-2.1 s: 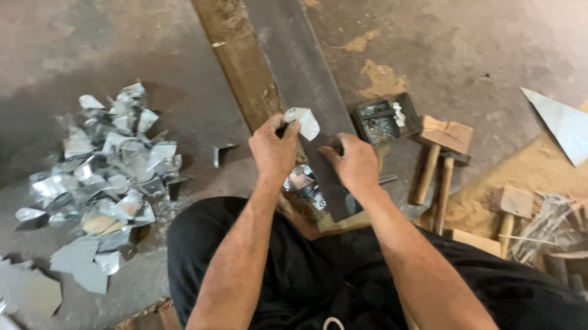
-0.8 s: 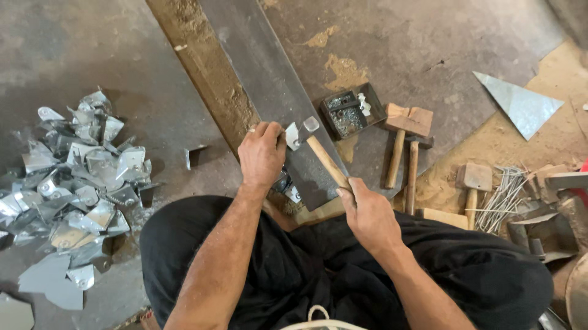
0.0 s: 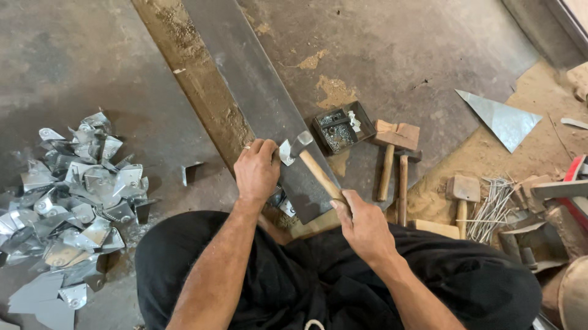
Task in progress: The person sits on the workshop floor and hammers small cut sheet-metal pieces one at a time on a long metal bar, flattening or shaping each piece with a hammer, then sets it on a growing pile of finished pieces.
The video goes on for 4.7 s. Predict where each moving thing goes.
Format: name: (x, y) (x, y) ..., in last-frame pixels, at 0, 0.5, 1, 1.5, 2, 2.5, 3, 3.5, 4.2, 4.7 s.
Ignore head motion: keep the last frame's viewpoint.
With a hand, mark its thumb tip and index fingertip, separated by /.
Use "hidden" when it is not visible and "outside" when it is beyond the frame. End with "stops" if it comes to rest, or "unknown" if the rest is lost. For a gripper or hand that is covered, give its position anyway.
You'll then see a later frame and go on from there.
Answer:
steel hammer with long wooden handle: (325, 182) (374, 197) (357, 248) (357, 248) (357, 248) (357, 248) (350, 213) (325, 181) (337, 181) (387, 176)
bent sheet-metal corner bracket: (285, 152) (286, 153) (291, 162) (273, 136) (272, 126) (289, 148) (290, 152) (289, 153) (255, 144) hidden
left hand: (279, 152)/(274, 150) (278, 151)/(273, 150) (282, 153)/(291, 142) (270, 138)/(265, 133) (269, 132)/(266, 132) (282, 148)/(276, 145) (282, 151)/(275, 151) (281, 152)/(277, 151) (238, 145)/(239, 140) (196, 165)/(181, 145)
right hand: (335, 204)/(339, 197) (337, 211)/(347, 214) (373, 227)/(365, 221) (324, 174)/(320, 169) (296, 163)/(304, 160) (352, 186)/(348, 181) (354, 227)/(344, 224) (331, 201)/(333, 182) (341, 199)/(344, 200) (370, 159)/(367, 174)

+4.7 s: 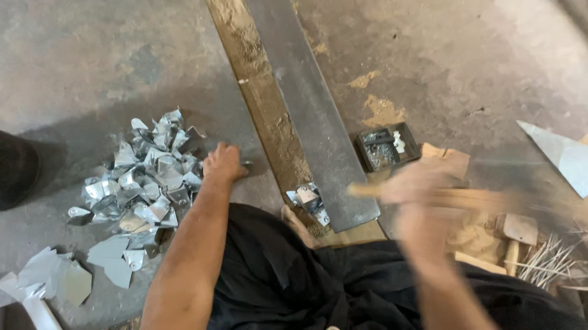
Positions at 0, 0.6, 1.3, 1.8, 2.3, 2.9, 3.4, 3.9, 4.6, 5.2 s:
steel hammer with long wooden handle: (423, 194) (376, 255) (376, 255) (376, 255) (376, 255) (376, 255) (370, 202) (366, 196) (356, 194) (359, 203)
bent sheet-metal corner bracket: (243, 165) (198, 139) (204, 131) stops
bent sheet-metal corner bracket: hidden hidden (303, 186) (308, 155) (315, 162) (323, 159) stops
left hand: (243, 165)/(234, 146) (203, 140)/(215, 148) (295, 202)/(297, 189) (310, 160)/(316, 150) (309, 156)/(304, 153) (318, 157)/(311, 154) (317, 159)/(311, 159) (317, 158)/(311, 159) (314, 160)/(311, 158) (313, 162)/(312, 156)
right hand: (408, 178)/(403, 192) (400, 239)/(393, 232) (406, 235)/(402, 234) (392, 216)/(389, 215) (342, 180)/(344, 180) (371, 229)/(387, 219) (379, 233)/(382, 230) (371, 224)/(377, 215) (366, 223)/(369, 218) (361, 226)/(369, 232)

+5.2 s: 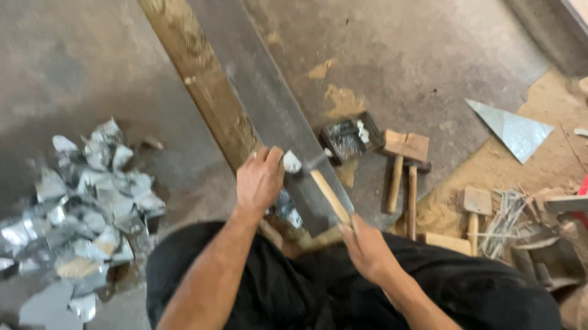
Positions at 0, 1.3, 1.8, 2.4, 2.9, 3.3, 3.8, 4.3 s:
steel hammer with long wooden handle: (333, 200) (367, 258) (369, 244) (328, 198) (330, 193) (422, 215) (358, 256) (364, 263)
bent sheet-metal corner bracket: (291, 161) (282, 152) (291, 162) (292, 164) (293, 165) (290, 163) (176, 165) (178, 177)
left hand: (280, 162)/(278, 156) (276, 151)/(274, 152) (288, 158)/(281, 156) (286, 161)/(280, 160) (287, 161)/(280, 160) (283, 160)/(277, 158) (220, 171)/(216, 155) (253, 203)/(253, 187)
right hand: (337, 222)/(345, 226) (311, 162)/(316, 165) (366, 261)/(381, 255) (338, 224)/(345, 207) (341, 217)/(345, 204) (388, 238)/(386, 228) (360, 239)/(364, 238) (369, 224)/(364, 212)

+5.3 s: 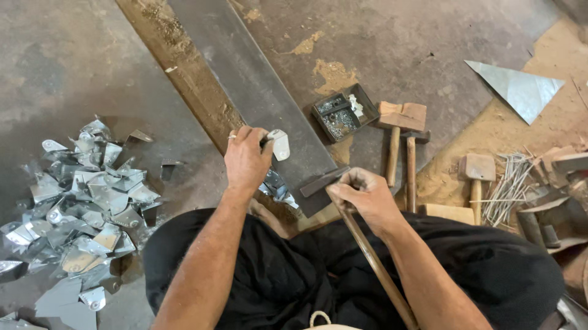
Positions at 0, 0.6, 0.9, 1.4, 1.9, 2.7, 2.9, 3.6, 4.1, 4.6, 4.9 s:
steel hammer with long wooden handle: (362, 242) (362, 242) (362, 242) (341, 180) (327, 170) (414, 180) (327, 182) (367, 239) stops
bent sheet-metal corner bracket: (277, 144) (278, 134) (283, 140) (284, 144) (285, 145) (282, 144) (281, 143) (289, 156) (280, 122) (276, 122) (284, 135)
left hand: (272, 141)/(265, 135) (273, 134)/(265, 133) (277, 139)/(271, 137) (278, 142)/(270, 142) (277, 141)/(271, 141) (276, 145)/(269, 141) (272, 143)/(270, 134) (284, 153)/(279, 144) (274, 126)/(267, 128) (269, 126)/(264, 125) (278, 134)/(271, 131)
right hand: (334, 185)/(341, 188) (301, 152)/(302, 148) (349, 205)/(363, 191) (352, 202)/(353, 197) (339, 192)/(341, 182) (401, 210)/(387, 203) (342, 200)/(351, 210) (356, 185)/(353, 185) (316, 155)/(316, 154) (305, 155)/(302, 150) (317, 150)/(315, 147)

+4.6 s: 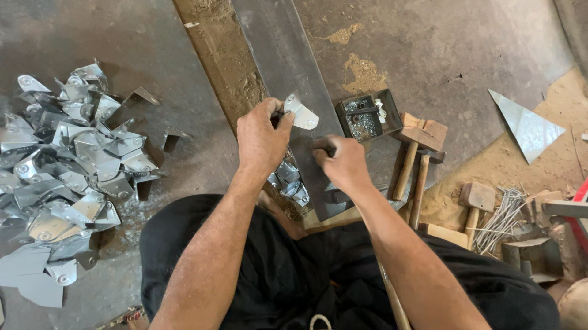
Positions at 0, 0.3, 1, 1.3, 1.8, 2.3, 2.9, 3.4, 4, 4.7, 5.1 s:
steel hammer with long wooden handle: (379, 261) (379, 261) (369, 210) (356, 186) (345, 177) (360, 179) (414, 193) (358, 243) (359, 251) stops
bent sheet-metal corner bracket: (300, 112) (304, 128) (307, 140) (308, 141) (307, 140) (308, 140) (307, 140) (177, 139) stops
bent sheet-metal corner bracket: hidden hidden hidden hidden hidden hidden hidden hidden hidden (294, 133) (289, 113)
left hand: (291, 115)/(285, 112) (296, 125)/(289, 120) (297, 134)/(288, 131) (296, 136)/(290, 132) (294, 134)/(291, 131) (294, 135)/(291, 132) (291, 137)/(289, 131) (246, 146)/(241, 124) (261, 178)/(261, 145) (289, 125)/(293, 121) (283, 113)/(273, 111)
right hand: (317, 151)/(314, 145) (332, 149)/(329, 145) (364, 221)/(364, 228) (352, 203)/(355, 190) (343, 200)/(347, 190) (356, 197)/(359, 183) (390, 214)/(383, 207) (357, 218)/(356, 219) (361, 212)/(361, 202) (337, 174)/(334, 173) (300, 145)/(312, 143)

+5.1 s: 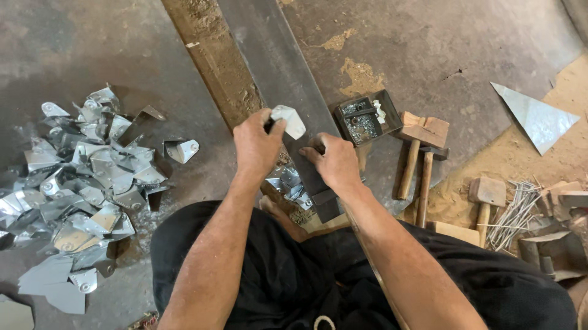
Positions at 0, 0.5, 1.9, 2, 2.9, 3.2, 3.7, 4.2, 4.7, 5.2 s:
steel hammer with long wooden handle: (364, 251) (364, 251) (363, 174) (392, 178) (376, 250) (376, 250) (376, 250) (376, 250) (376, 250) (377, 239)
bent sheet-metal corner bracket: (288, 120) (298, 136) (300, 141) (299, 142) (314, 155) (304, 120) (297, 114) (296, 111) (303, 132) (304, 139)
left hand: (283, 120)/(274, 119) (293, 133)/(285, 130) (293, 139)/(287, 137) (292, 140)/(287, 136) (310, 156)/(306, 123) (293, 127)/(289, 124) (288, 117)/(283, 119) (287, 116)/(285, 116) (294, 131)/(290, 127) (294, 137)/(290, 132)
right hand: (302, 150)/(314, 148) (351, 240)/(371, 227) (360, 205)/(362, 203) (385, 212)/(384, 203) (323, 278)/(310, 279) (340, 181)/(334, 181) (320, 160)/(317, 154) (324, 156)/(319, 147) (349, 153)/(351, 150) (368, 249)/(370, 242)

